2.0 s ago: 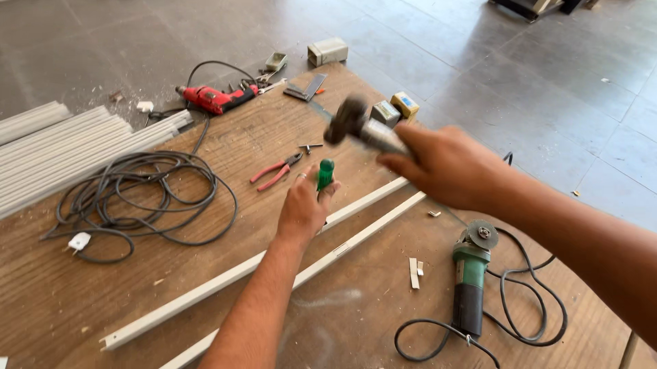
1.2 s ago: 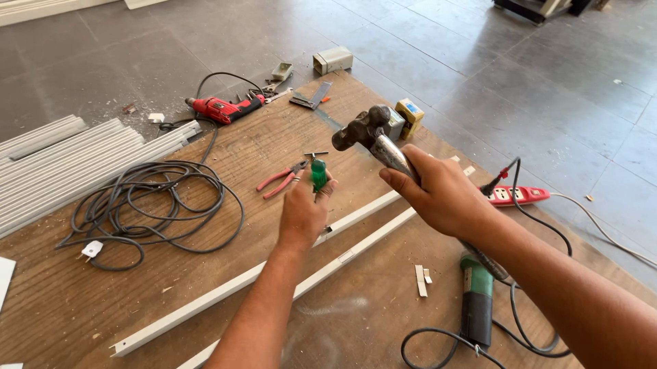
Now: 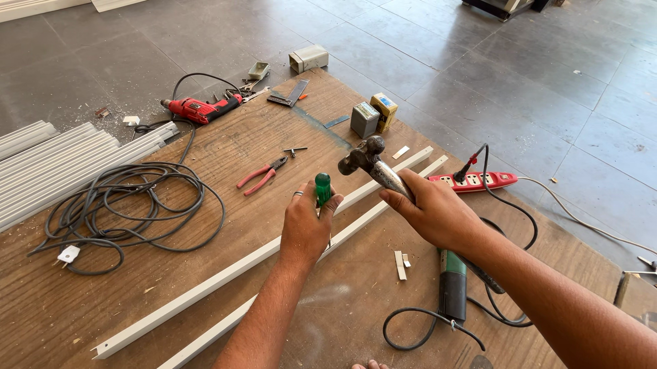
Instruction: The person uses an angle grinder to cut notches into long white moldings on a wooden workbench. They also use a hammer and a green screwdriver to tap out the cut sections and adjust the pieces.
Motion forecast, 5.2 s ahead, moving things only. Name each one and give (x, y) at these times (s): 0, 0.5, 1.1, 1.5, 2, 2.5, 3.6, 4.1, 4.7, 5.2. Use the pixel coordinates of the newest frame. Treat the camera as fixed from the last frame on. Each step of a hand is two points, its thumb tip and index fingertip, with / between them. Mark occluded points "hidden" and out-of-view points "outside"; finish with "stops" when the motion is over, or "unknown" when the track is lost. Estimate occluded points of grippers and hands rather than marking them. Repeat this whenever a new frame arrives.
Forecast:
ball-peen hammer: (411, 199) (412, 199) (395, 145) (418, 125) (399, 143) (407, 184) (405, 197) (390, 280) (376, 289) (374, 283)
green-handled screwdriver: (323, 200) (322, 196) (333, 194) (331, 194) (334, 189) (331, 192) (319, 206) (331, 266) (327, 282) (327, 282)
long white molding: (277, 245) (277, 245) (277, 245) (277, 245) (277, 245) (277, 245) (277, 245) (277, 245) (297, 234) (301, 230)
long white molding: (326, 249) (326, 249) (326, 249) (326, 249) (326, 249) (326, 249) (326, 249) (326, 249) (308, 237) (317, 235)
left hand: (341, 195)/(331, 194) (339, 192)/(329, 191) (353, 195)/(337, 200) (350, 190)/(337, 195) (352, 189)/(340, 191) (346, 188)/(332, 189) (334, 197)/(326, 202) (349, 234)/(332, 244) (297, 281)/(271, 254) (274, 274)/(278, 265)
right hand: (381, 194)/(394, 193) (382, 193)/(395, 196) (380, 169)/(398, 168) (399, 153)/(406, 151) (384, 162)/(392, 156) (397, 195)/(413, 191) (387, 199)/(397, 199) (377, 269)/(384, 283) (368, 274)/(390, 291) (340, 272)/(347, 264)

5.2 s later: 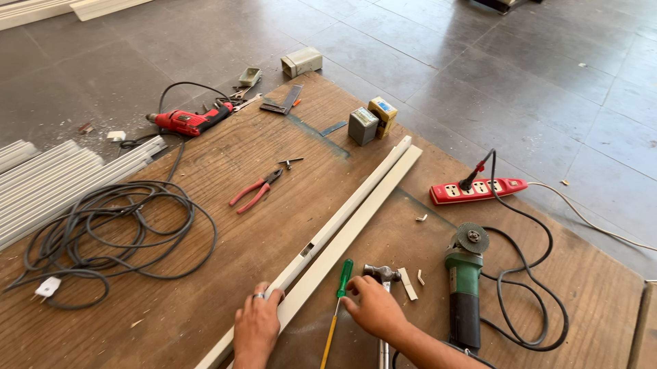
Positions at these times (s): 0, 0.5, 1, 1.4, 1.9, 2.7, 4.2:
long white molding: (299, 263) (298, 269) (296, 268) (299, 266) (284, 217) (163, 184) (250, 252)
long white molding: (316, 272) (315, 276) (311, 278) (306, 275) (301, 221) (205, 172) (281, 246)
left hand: (273, 304)/(277, 293) (293, 324)/(275, 302) (295, 322)/(278, 298) (287, 314)/(272, 283) (269, 265)/(247, 248) (274, 245)/(219, 221) (290, 330)/(295, 324)
right hand: (343, 301)/(350, 291) (338, 292)/(344, 284) (311, 267)/(322, 280) (317, 266)/(314, 269) (276, 230)/(299, 202) (194, 226)/(184, 147) (285, 263)/(278, 250)

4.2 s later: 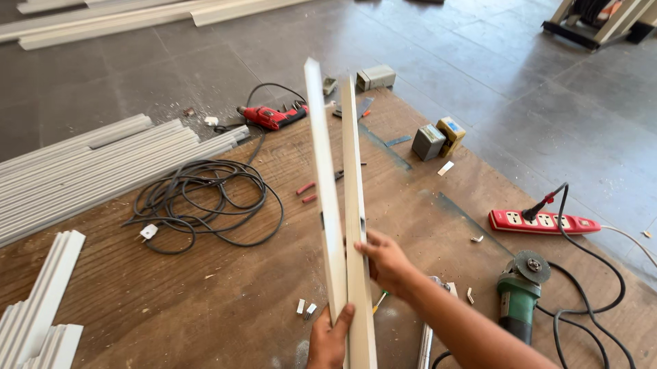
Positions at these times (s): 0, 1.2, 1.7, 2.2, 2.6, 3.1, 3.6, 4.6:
ball-peen hammer: (428, 330) (428, 330) (428, 330) (464, 300) (472, 309) stops
green-handled screwdriver: (378, 304) (387, 283) (435, 200) stops
long white molding: (331, 225) (325, 247) (341, 239) (349, 244) (358, 245) (380, 258) (376, 253) (384, 250)
long white molding: (355, 228) (346, 251) (362, 244) (369, 246) (376, 245) (396, 256) (393, 253) (402, 250)
left hand: (350, 305)/(351, 303) (341, 321)/(337, 322) (364, 293)/(359, 293) (384, 308)/(353, 273) (395, 333)/(377, 296) (414, 364)/(394, 316) outside/(394, 306) (403, 340)/(404, 309)
right hand: (356, 244)/(348, 232) (397, 286)/(385, 285) (387, 367)/(395, 334) (467, 337)/(447, 310) (408, 357)/(416, 324) (421, 363)/(420, 319) outside/(422, 330) (404, 367)/(420, 325)

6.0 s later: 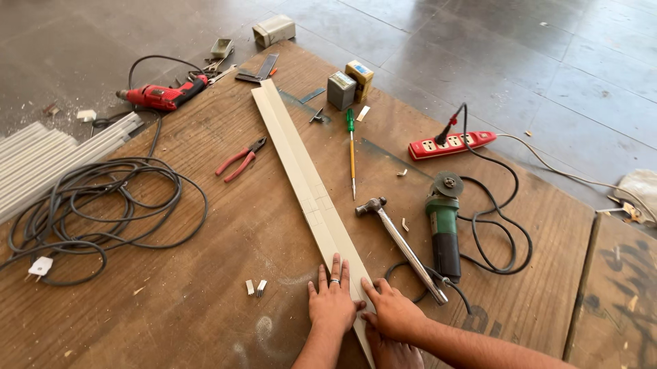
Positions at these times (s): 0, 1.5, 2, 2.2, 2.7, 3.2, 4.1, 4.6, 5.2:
green angle grinder: (443, 224) (434, 220) (385, 231) (384, 234) (361, 230) (326, 208) (370, 187) (399, 207) (385, 222)
left hand: (364, 304)/(343, 260) (384, 293)/(359, 265) (403, 259)/(396, 249) (400, 262)/(395, 253) (380, 270)/(376, 256) (340, 246)/(320, 238) (387, 231)/(368, 213) (426, 246)/(401, 225) (393, 236)/(400, 247)
right hand: (367, 319)/(366, 281) (423, 232)/(426, 232) (401, 207)/(368, 237) (408, 213)/(370, 234) (389, 209)/(356, 226) (341, 186)/(319, 206) (379, 172)/(362, 191) (408, 183)/(393, 211) (372, 217)/(381, 224)

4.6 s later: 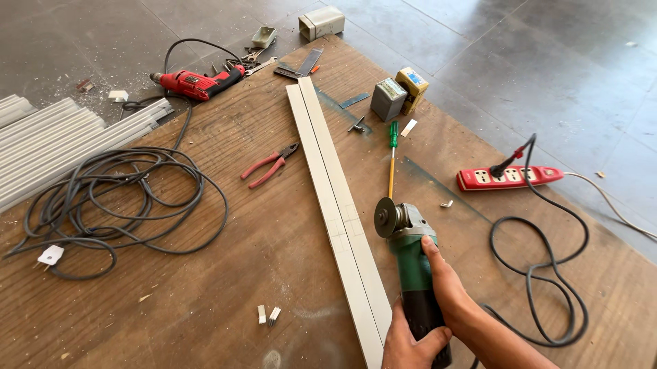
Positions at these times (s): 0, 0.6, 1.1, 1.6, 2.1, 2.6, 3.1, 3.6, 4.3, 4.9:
green angle grinder: (415, 274) (399, 290) (379, 259) (377, 257) (376, 256) (375, 257) (377, 257) (376, 260) (377, 266) (380, 274)
left hand: (446, 331)/(416, 291) (405, 311)/(413, 317) (384, 274)/(392, 285) (382, 271)/(390, 284) (381, 271)/(388, 283) (381, 271)/(388, 283) (381, 271)/(389, 283) (380, 274)/(389, 285) (381, 282)/(390, 294) (384, 291)/(391, 306)
right hand: (428, 240)/(408, 269) (381, 282)/(392, 286) (360, 252)/(377, 256) (358, 250)/(377, 255) (358, 249)/(377, 255) (358, 250)/(377, 256) (359, 251)/(380, 256) (359, 255)/(379, 259) (360, 261)/(381, 266) (361, 269)/(382, 275)

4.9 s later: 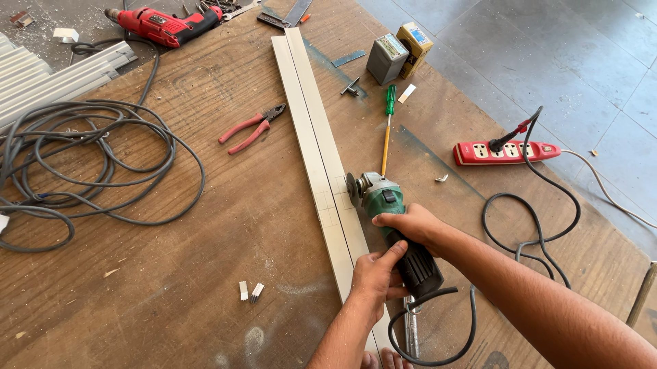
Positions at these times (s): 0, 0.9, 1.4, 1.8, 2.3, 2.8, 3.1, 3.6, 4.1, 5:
green angle grinder: (395, 228) (403, 220) (392, 212) (387, 208) (387, 209) (387, 209) (387, 209) (386, 211) (387, 214) (389, 226)
left hand: (401, 243)/(403, 259) (412, 239)/(413, 255) (398, 226)/(402, 241) (393, 221)/(397, 235) (393, 221)/(396, 236) (393, 222)/(396, 237) (393, 222)/(396, 237) (392, 224)/(395, 239) (392, 227)/(397, 242) (395, 240)/(400, 256)
right hand: (377, 222)/(393, 230) (384, 213)/(402, 223) (373, 205)/(391, 216) (368, 203)/(386, 213) (369, 202)/(388, 211) (369, 203)/(387, 211) (368, 203)/(387, 211) (369, 205)/(389, 211) (368, 207)/(386, 214) (371, 221)/(389, 229)

